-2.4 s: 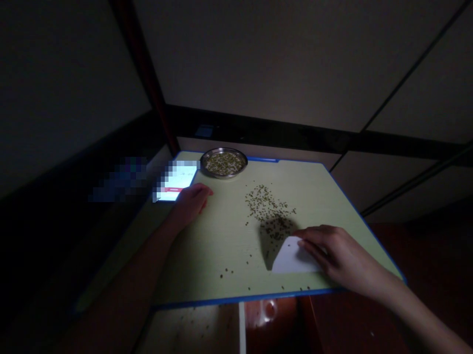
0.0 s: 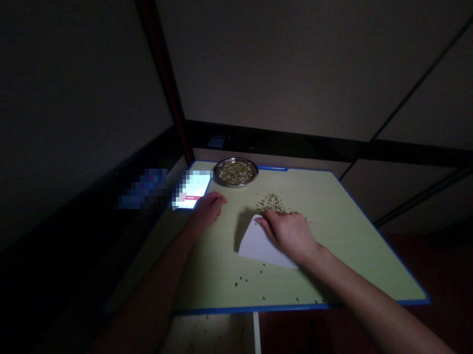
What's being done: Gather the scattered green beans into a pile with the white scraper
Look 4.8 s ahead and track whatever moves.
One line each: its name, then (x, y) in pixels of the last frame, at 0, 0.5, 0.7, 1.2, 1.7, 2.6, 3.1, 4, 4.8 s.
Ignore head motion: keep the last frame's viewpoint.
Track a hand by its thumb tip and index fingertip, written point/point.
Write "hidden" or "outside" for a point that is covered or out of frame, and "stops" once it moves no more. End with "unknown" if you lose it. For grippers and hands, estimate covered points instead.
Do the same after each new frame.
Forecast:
white plastic scraper: (263, 244) (267, 235) (276, 220) (239, 248) (263, 276) (317, 259) (305, 279) (271, 280) (293, 279)
loose green beans: (272, 205) (272, 202) (264, 203) (278, 212) stops
right hand: (260, 221)/(268, 222) (261, 215)/(269, 217) (275, 202)/(281, 206) (246, 248)/(248, 246) (273, 307)/(263, 310) (321, 247)/(308, 241) (302, 264)/(289, 262) (271, 270)/(263, 271) (286, 261)/(277, 266)

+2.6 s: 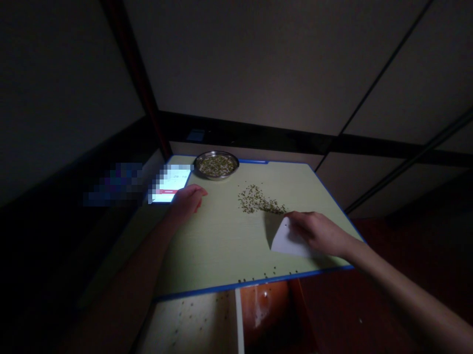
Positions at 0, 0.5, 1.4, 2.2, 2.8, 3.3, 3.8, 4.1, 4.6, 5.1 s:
white plastic scraper: (292, 239) (281, 257) (249, 259) (270, 258) (253, 260) (272, 250) (314, 210) (306, 212) (270, 208) (277, 208)
right hand: (295, 228)/(285, 225) (278, 244)/(267, 244) (248, 250)/(242, 253) (264, 243)/(256, 248) (252, 247)/(246, 253) (272, 239)/(264, 242) (317, 193)/(315, 192) (309, 195)/(309, 194) (272, 192)/(272, 193) (280, 191)/(281, 192)

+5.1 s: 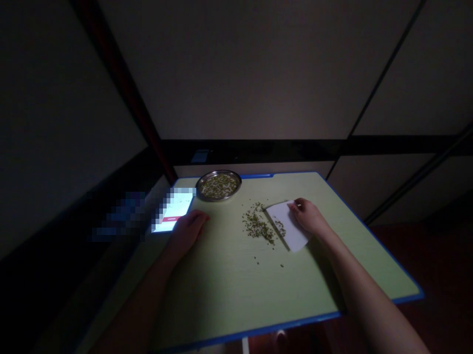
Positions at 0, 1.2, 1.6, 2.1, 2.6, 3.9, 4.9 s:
white plastic scraper: (289, 225) (301, 243) (292, 244) (308, 233) (275, 226) (284, 213) (263, 234)
loose green beans: (260, 225) (259, 224) (258, 224) (263, 226) (255, 223) (264, 225) (263, 241)
right hand: (290, 205)/(291, 206) (297, 220)/(297, 222) (291, 222)/(291, 219) (306, 212)/(310, 210) (270, 203)/(276, 201) (279, 193)/(286, 194) (256, 210)/(263, 210)

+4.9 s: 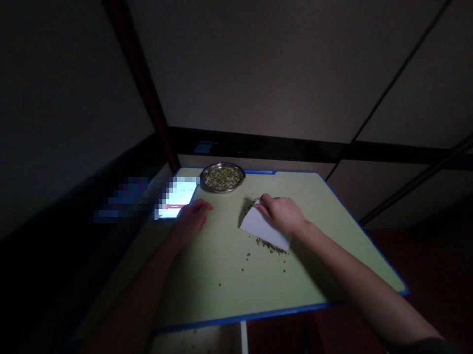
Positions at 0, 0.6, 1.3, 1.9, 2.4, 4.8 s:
white plastic scraper: (264, 227) (258, 237) (262, 244) (234, 279) (265, 240) hidden
loose green beans: (262, 234) (263, 238) (261, 241) (259, 218) (257, 208) (269, 223)
right hand: (258, 204)/(264, 204) (248, 217)/(256, 216) (255, 225)/(263, 223) (229, 250)/(240, 248) (261, 214)/(268, 216) unknown

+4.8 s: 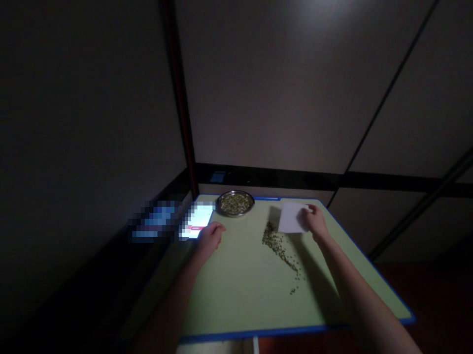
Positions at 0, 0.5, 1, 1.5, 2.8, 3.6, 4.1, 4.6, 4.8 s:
white plastic scraper: hidden (307, 224) (309, 225) (308, 226) (290, 283) (283, 230) (274, 237) (280, 255) (283, 263)
loose green beans: (277, 246) (277, 246) (277, 246) (277, 246) (274, 241) (277, 244) (271, 230) (271, 235) (273, 239)

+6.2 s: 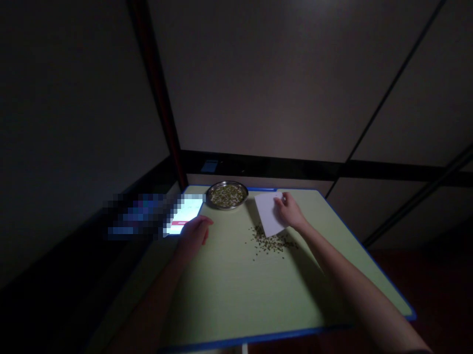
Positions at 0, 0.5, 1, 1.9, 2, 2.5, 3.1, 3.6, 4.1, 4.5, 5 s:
white plastic scraper: (271, 212) (276, 224) (291, 226) (311, 229) (314, 226) (318, 223) (335, 220) (320, 222) (328, 227) (317, 251) (313, 254)
right hand: (278, 198)/(278, 197) (279, 208)/(285, 211) (297, 212)/(302, 216) (320, 216)/(324, 222) (322, 214)/(325, 221) (327, 213)/(324, 218) (327, 218)/(321, 224) (327, 214)/(328, 220) (331, 225)/(328, 220) (327, 260)/(314, 248) (327, 265)/(313, 255)

